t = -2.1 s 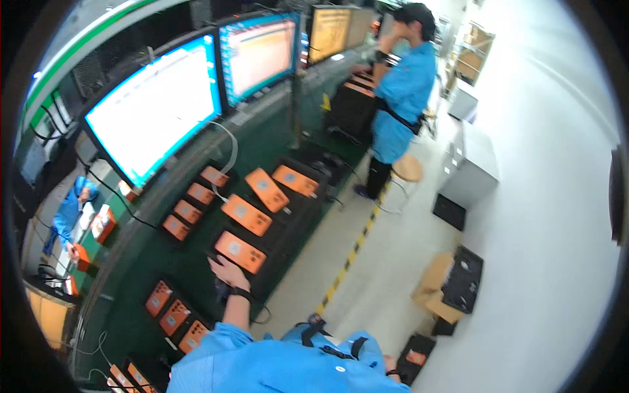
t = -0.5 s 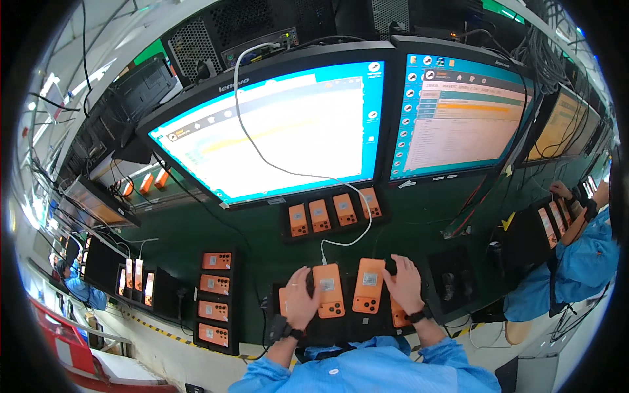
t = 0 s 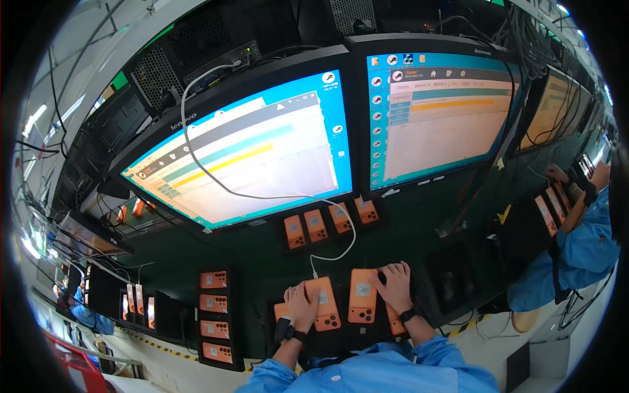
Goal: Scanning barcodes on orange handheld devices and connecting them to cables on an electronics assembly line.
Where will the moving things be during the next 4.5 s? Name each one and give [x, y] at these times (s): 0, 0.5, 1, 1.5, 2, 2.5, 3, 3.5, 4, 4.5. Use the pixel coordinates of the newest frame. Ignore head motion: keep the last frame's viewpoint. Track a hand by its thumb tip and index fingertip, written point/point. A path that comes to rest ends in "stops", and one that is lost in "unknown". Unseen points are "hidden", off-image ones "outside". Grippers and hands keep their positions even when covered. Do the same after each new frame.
black tray of orange phones: [344, 308] [344, 308] [344, 308] [344, 308] [344, 308] [344, 308] [339, 292] [371, 210] [365, 215] [365, 215]
orange phone: [323, 303] [323, 303] [323, 303] [323, 303] [327, 314] [321, 321] [320, 299] [359, 211] stops
orange phone: [363, 296] [363, 296] [363, 296] [363, 296] [358, 310] [362, 302] [359, 291] [386, 205] stops
white USB cable: [339, 206] [339, 206] [339, 206] [339, 206] [350, 205] [335, 209] [257, 245] [257, 211] [211, 250] [241, 236]
black USB cable: hidden hidden hidden hidden [361, 262] [322, 306] [372, 291] hidden hidden hidden
black barcode scanner: hidden hidden hidden hidden hidden hidden hidden hidden [429, 296] [432, 280]
left hand: [317, 291]/[304, 282] [317, 291]/[304, 283] [317, 290]/[304, 282] [317, 291]/[304, 283] [317, 278]/[313, 283] [304, 290]/[307, 295] [272, 323]/[264, 325] [309, 230]/[304, 233] [264, 327]/[253, 326] [275, 318]/[260, 322]
right hand: [373, 276]/[380, 271] [374, 275]/[380, 272] [374, 276]/[380, 272] [374, 276]/[381, 272] [345, 276]/[351, 276] [340, 328]/[342, 321] [422, 297]/[428, 287] [428, 200]/[434, 195] [418, 306]/[426, 298] [432, 277]/[426, 281]

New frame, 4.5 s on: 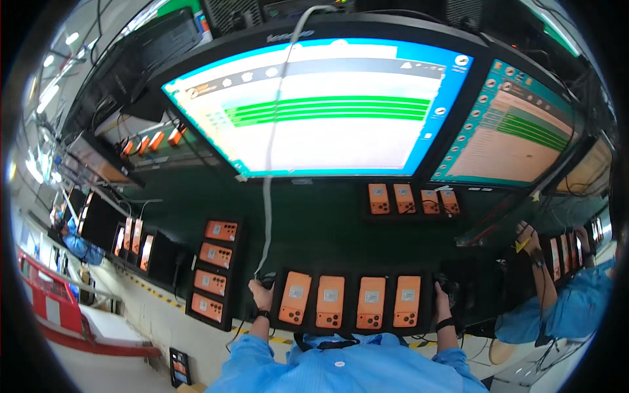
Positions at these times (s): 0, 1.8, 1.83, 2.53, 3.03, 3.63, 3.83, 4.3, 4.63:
white USB cable: [267, 192] [309, 212] [309, 212] [288, 216] [235, 203] [280, 201] [344, 206] [371, 204] [362, 217]
black USB cable: hidden hidden hidden hidden hidden [396, 276] [384, 257] [418, 356] [418, 322]
black barcode scanner: [265, 282] [277, 299] [277, 298] [252, 296] [260, 284] hidden hidden hidden hidden
black barcode scanner: [443, 285] [425, 298] [426, 297] [438, 290] stops
left hand: [275, 283]/[259, 284] [279, 304]/[273, 304] [279, 303]/[273, 304] [261, 303]/[245, 301] [256, 281]/[253, 286] [246, 277]/[254, 280] [279, 279]/[282, 279] [293, 272]/[291, 272] [278, 273]/[281, 273]
right hand: [439, 282]/[431, 284] [433, 312]/[425, 318] [433, 312]/[424, 317] [432, 303]/[432, 302] [478, 219]/[504, 215] [404, 271]/[405, 280] [399, 329]/[403, 336] [427, 365]/[427, 369] [429, 354]/[426, 358]

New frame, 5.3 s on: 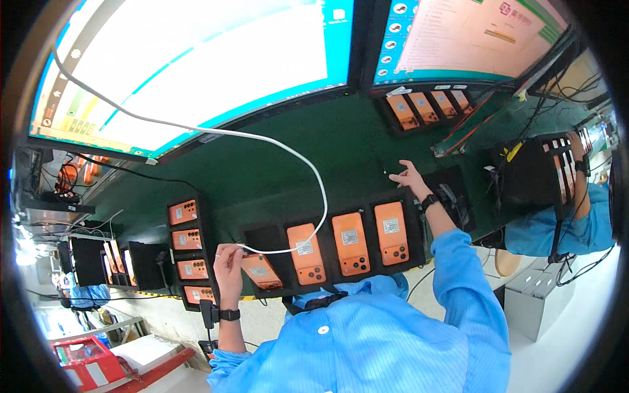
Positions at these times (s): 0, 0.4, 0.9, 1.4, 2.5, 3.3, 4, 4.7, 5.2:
white USB cable: [293, 152] [282, 141] [293, 156] [300, 148] [211, 213] stops
black USB cable: [387, 173] [386, 165] [401, 198] [393, 195] [395, 172] hidden hidden hidden hidden
orange phone: [261, 272] [261, 272] [260, 276] [258, 274] [261, 248] [255, 251] stops
orange phone: [391, 233] [391, 233] [390, 233] [391, 234] [390, 210] [383, 213] stops
left hand: [239, 252]/[241, 250] [247, 257]/[250, 253] [241, 264]/[245, 261] [243, 261]/[246, 259] [254, 245]/[239, 235] [221, 336]/[222, 331] [184, 358]/[186, 356] [113, 271]/[112, 268] [108, 237]/[111, 239]
right hand: [393, 176]/[402, 163] [384, 157]/[387, 162] [394, 205]/[396, 203] [390, 201]/[396, 198] [393, 190]/[393, 173] [215, 335]/[213, 333] [136, 310]/[132, 306] [134, 259]/[130, 249] [130, 239]/[135, 239]

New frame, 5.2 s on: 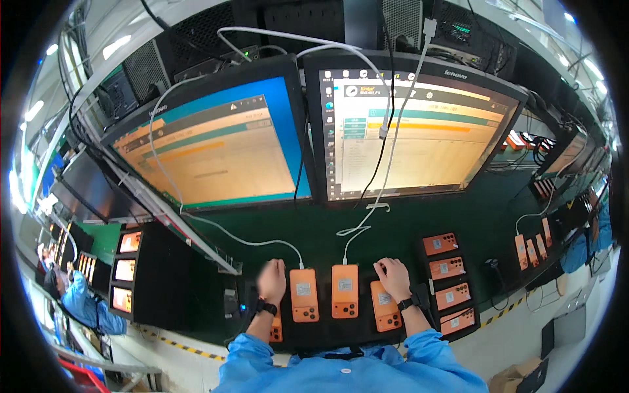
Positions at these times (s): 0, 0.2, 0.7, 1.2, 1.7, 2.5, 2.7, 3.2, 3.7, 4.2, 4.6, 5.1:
black tray of orange phones: [329, 309] [329, 309] [329, 309] [329, 309] [329, 309] [329, 309] [329, 309] [329, 309] [329, 309] [323, 313] [323, 313] [317, 256]
orange phone: [304, 295] [304, 295] [304, 295] [304, 295] [304, 295] [303, 296] [303, 297] [302, 298] [302, 319] [301, 312] [302, 312] [299, 256]
orange phone: [344, 291] [344, 291] [344, 291] [344, 291] [344, 291] [345, 302] [344, 311] [344, 311] [344, 311] [341, 311] [340, 310] [332, 253]
white USB cable: [246, 242] [246, 242] [246, 242] [246, 242] [246, 242] [248, 242] [248, 241] [248, 242] [255, 246] [221, 249] [215, 264] [234, 231]
white USB cable: [354, 230] [354, 230] [354, 230] [354, 230] [354, 230] [347, 237] [348, 235] [359, 227] [346, 239] [395, 289] [399, 299] [380, 236]
left hand: [281, 262]/[279, 266] [285, 264]/[283, 271] [287, 265]/[284, 270] [287, 265]/[285, 270] [290, 262]/[288, 268] [307, 259]/[303, 261] [310, 258]/[306, 260] [311, 262]/[305, 266] [309, 271]/[305, 276] [256, 312]/[247, 315] [256, 323]/[248, 327] [256, 263]/[248, 264]
right hand: [376, 266]/[380, 267] [377, 265]/[382, 268] [380, 262]/[384, 266] [380, 263]/[384, 266] [371, 262]/[375, 263] [343, 264]/[348, 267] [347, 256]/[350, 263] [367, 255]/[371, 257] [368, 256]/[371, 257] [414, 310]/[416, 307] [407, 311]/[415, 310] [393, 250]/[402, 253]

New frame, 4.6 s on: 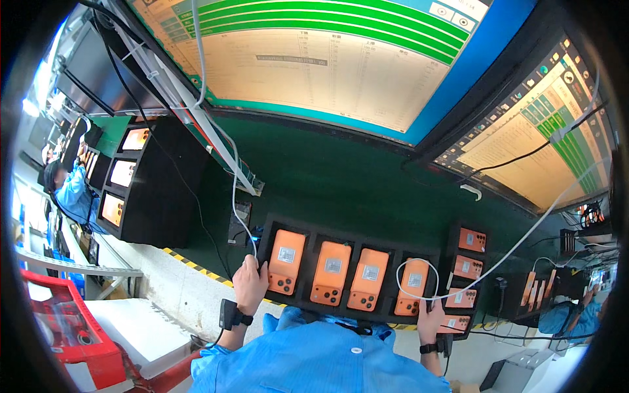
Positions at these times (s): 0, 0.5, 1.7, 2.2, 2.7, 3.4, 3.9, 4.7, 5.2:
black tray of orange phones: [349, 277] [363, 208] [387, 174] stops
orange phone: [330, 273] [347, 203] [375, 168] stops
orange phone: [368, 279] [382, 210] [399, 175] stops
white USB cable: [235, 182] [268, 146] [206, 196] [200, 198] [236, 186] [247, 179] [246, 183] [223, 160] [260, 161]
white USB cable: [423, 285] [429, 208] [435, 261] [454, 246] [433, 259] [438, 262] [465, 268] [454, 229] [451, 234]
black and blue barcode scanner: [255, 237] hidden [255, 240] [238, 235] [261, 260] [270, 272] [271, 266] [258, 244] [258, 244]
black barcode scanner: hidden hidden [430, 284] [445, 282] [434, 294] [443, 287] [435, 282] hidden hidden
left hand: [265, 263]/[255, 267] [284, 191]/[275, 189] [265, 251]/[249, 246] [245, 250]/[239, 245] [265, 279]/[261, 268] [274, 289]/[268, 276] [274, 283]/[268, 267] [246, 236]/[245, 230] [297, 237]/[292, 238]
right hand: [423, 299]/[429, 300] [434, 229]/[440, 235] [424, 290]/[423, 296] [446, 290]/[433, 289] [431, 306]/[423, 306] [448, 295]/[440, 297] [434, 286]/[427, 287] [418, 259]/[420, 256] [428, 263]/[428, 262]

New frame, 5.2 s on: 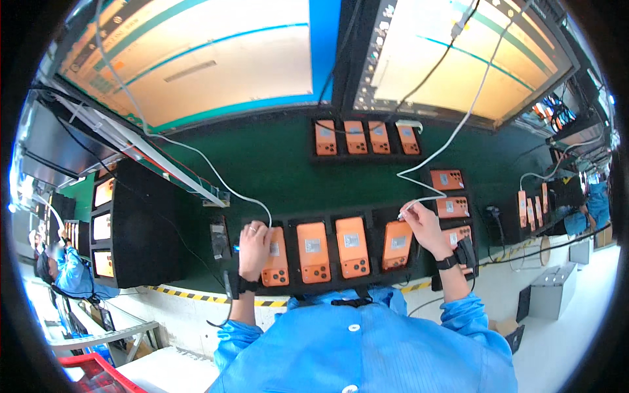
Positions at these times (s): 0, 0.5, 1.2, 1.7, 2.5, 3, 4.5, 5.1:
white USB cable: [214, 172] [219, 172] [195, 217] [209, 211] [226, 172] [226, 172] hidden hidden
white USB cable: [411, 176] [410, 186] [377, 157] [387, 147] [398, 159] [398, 159] hidden hidden
orange phone: [274, 257] [272, 257] [267, 264] [267, 264] [272, 235] [278, 238] [278, 238] hidden
orange phone: [396, 245] [399, 249] [390, 235] [391, 217] stops
left hand: [270, 231]/[266, 233] [260, 229]/[261, 232] [259, 241]/[261, 239] [263, 243]/[263, 238] [303, 233]/[297, 221] [439, 335]/[443, 336] [517, 221]/[517, 214] [510, 218]/[508, 212]
right hand: [404, 213]/[404, 213] [411, 223]/[410, 222] [400, 207]/[403, 192] [402, 187]/[403, 184] [420, 279]/[423, 275] [423, 353]/[421, 353] [537, 184]/[538, 183] [542, 181]/[541, 180]

